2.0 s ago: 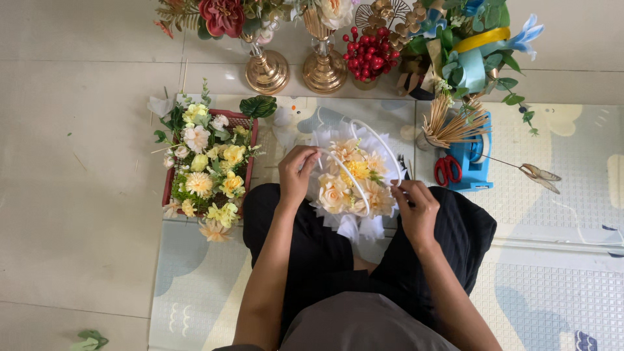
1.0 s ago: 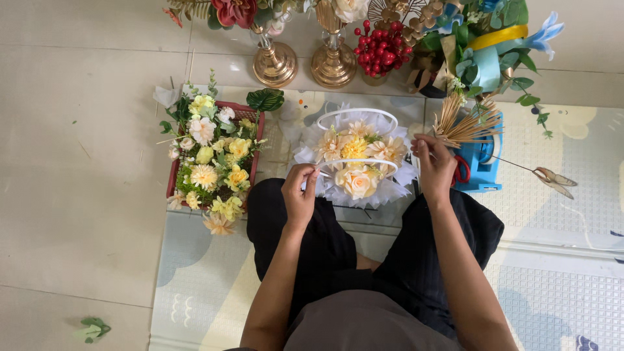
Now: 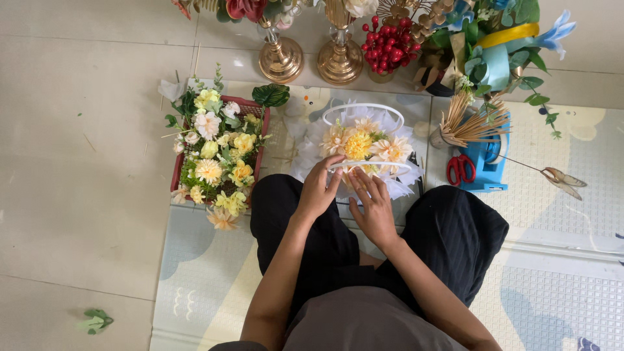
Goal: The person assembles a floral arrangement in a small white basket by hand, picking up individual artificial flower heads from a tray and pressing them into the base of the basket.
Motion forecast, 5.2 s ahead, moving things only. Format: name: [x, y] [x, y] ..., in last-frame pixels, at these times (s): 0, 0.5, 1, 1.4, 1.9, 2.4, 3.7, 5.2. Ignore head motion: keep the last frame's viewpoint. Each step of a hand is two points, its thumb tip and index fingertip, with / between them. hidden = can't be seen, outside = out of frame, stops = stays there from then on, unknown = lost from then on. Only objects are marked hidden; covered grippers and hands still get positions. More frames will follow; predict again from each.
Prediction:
left hand: [342, 170]/[344, 154] [347, 172]/[346, 162] [345, 169]/[343, 158] [345, 168]/[346, 161] [344, 166]/[344, 163] [330, 172]/[326, 170] [294, 182]/[297, 176] [296, 181]/[299, 174]
right hand: [353, 197]/[346, 173] [375, 195]/[361, 185] [378, 187]/[372, 168] [386, 195]/[378, 180] [388, 181]/[392, 167] [398, 179]/[395, 176] [388, 186]/[390, 191] [389, 191]/[384, 182]

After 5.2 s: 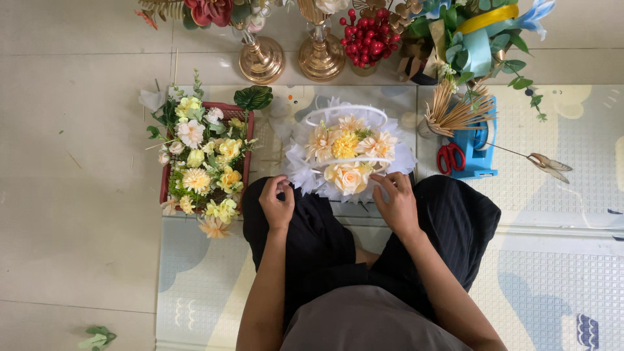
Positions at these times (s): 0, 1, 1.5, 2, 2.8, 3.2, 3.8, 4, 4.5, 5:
white tulle pick: [280, 115] [280, 115] [280, 115] [280, 115] [277, 113] [274, 96] [321, 132] [378, 161] [462, 162] [384, 180]
left hand: [284, 184]/[286, 177] [283, 184]/[285, 177] [269, 152]/[270, 144] [279, 134]/[262, 114] [267, 127]/[270, 119] [272, 125]/[272, 120] [309, 179]/[308, 159] [344, 197]/[347, 182] [334, 183]/[339, 178] [272, 186]/[275, 180]
right hand: [378, 187]/[372, 178] [427, 183]/[431, 179] [449, 186]/[452, 185] [448, 178]/[449, 177] [448, 177]/[448, 176] [450, 181]/[451, 181] [377, 197]/[374, 189] [364, 194]/[364, 183] [431, 171]/[435, 171] [387, 174]/[384, 169]

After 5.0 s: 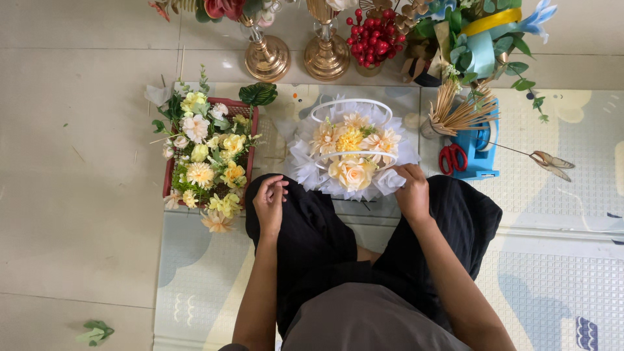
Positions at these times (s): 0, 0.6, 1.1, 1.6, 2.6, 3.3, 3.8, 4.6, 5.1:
left hand: [279, 184]/[282, 178] [281, 182]/[284, 176] [281, 183]/[286, 177] [283, 186]/[287, 181] [284, 188]/[288, 181] [272, 186]/[275, 177] [264, 184]/[270, 176] [186, 146]/[188, 140] [205, 175]/[194, 171]
right hand: [393, 174]/[390, 169] [391, 165]/[396, 175] [388, 168]/[392, 173] [386, 174]/[393, 169] [405, 180]/[405, 178] [428, 177]/[431, 171] [444, 192]/[447, 190] [443, 184]/[439, 181] [443, 185]/[438, 181]

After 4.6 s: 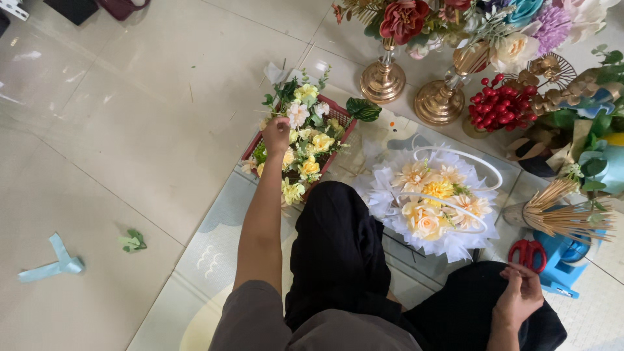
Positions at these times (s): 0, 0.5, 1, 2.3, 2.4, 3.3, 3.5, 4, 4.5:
pale yellow pompom flower: [283, 155] [281, 155] [282, 150] [444, 254] [465, 265] [470, 234] [467, 236] [465, 232] [472, 236]
left hand: [285, 124]/[289, 120] [291, 156]/[282, 148] [276, 144]/[271, 141] [420, 246]/[425, 220] [418, 243]/[425, 226] [420, 235]/[435, 229] stops
right hand: [515, 272]/[512, 267] [514, 272]/[510, 266] [514, 274]/[511, 268] [433, 260]/[441, 256] [452, 264]/[465, 262] [455, 234]/[466, 233] [460, 234]/[470, 232] [452, 227]/[479, 226] [461, 234]/[475, 232]

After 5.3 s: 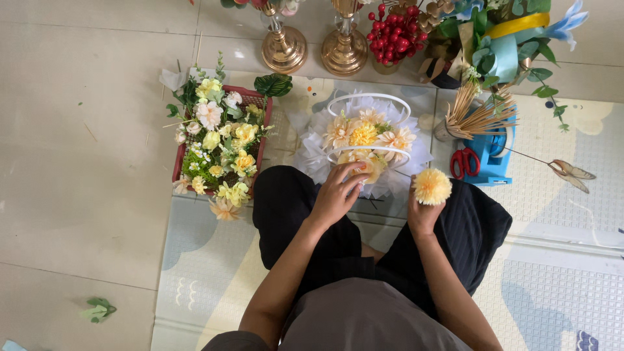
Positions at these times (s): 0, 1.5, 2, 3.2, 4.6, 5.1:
white flower basket with handles: [365, 147] [366, 146] [367, 147] [367, 147] [366, 160] [366, 160]
pale yellow pompom flower: [432, 186] [388, 160] [383, 162] [390, 178] stops
left hand: [359, 183]/[370, 176] [356, 182]/[367, 178] [310, 170]/[321, 167] [286, 165]/[295, 164] [290, 166]/[297, 168] [295, 166]/[301, 164]
right hand: [408, 181]/[420, 182] [388, 170]/[393, 177] [385, 172]/[389, 178] [398, 177]/[405, 172] [414, 114]/[404, 117] [421, 110]/[408, 115]

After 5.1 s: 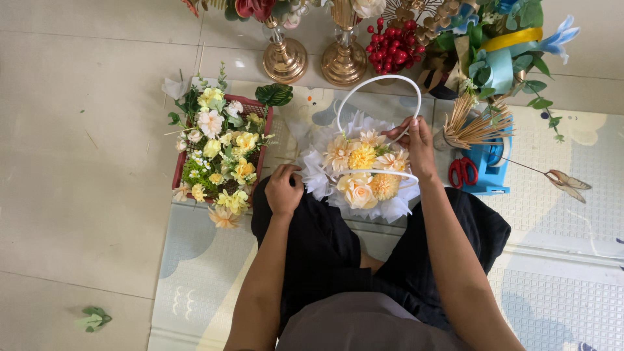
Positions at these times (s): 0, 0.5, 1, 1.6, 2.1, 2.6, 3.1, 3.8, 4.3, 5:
yellow rose sprig: [245, 171] [245, 171] [245, 171] [245, 171] [245, 171] [245, 171] [245, 171] [222, 164] [253, 160] [343, 175]
left hand: [293, 174]/[300, 172] [311, 182]/[314, 179] [311, 183]/[314, 178] [224, 207]/[230, 195] [207, 203]/[203, 194] [225, 198]/[224, 194] [221, 182]/[221, 176] [212, 177]/[208, 175] [237, 170]/[235, 172] [325, 175]/[321, 149]
right hand: [417, 120]/[404, 124] [427, 164]/[420, 157] [427, 170]/[417, 164] [460, 187]/[456, 176] [466, 181]/[462, 170] [468, 182]/[462, 171] [468, 182]/[463, 171] [470, 182]/[464, 170] [479, 208]/[473, 215] [330, 159]/[321, 145]

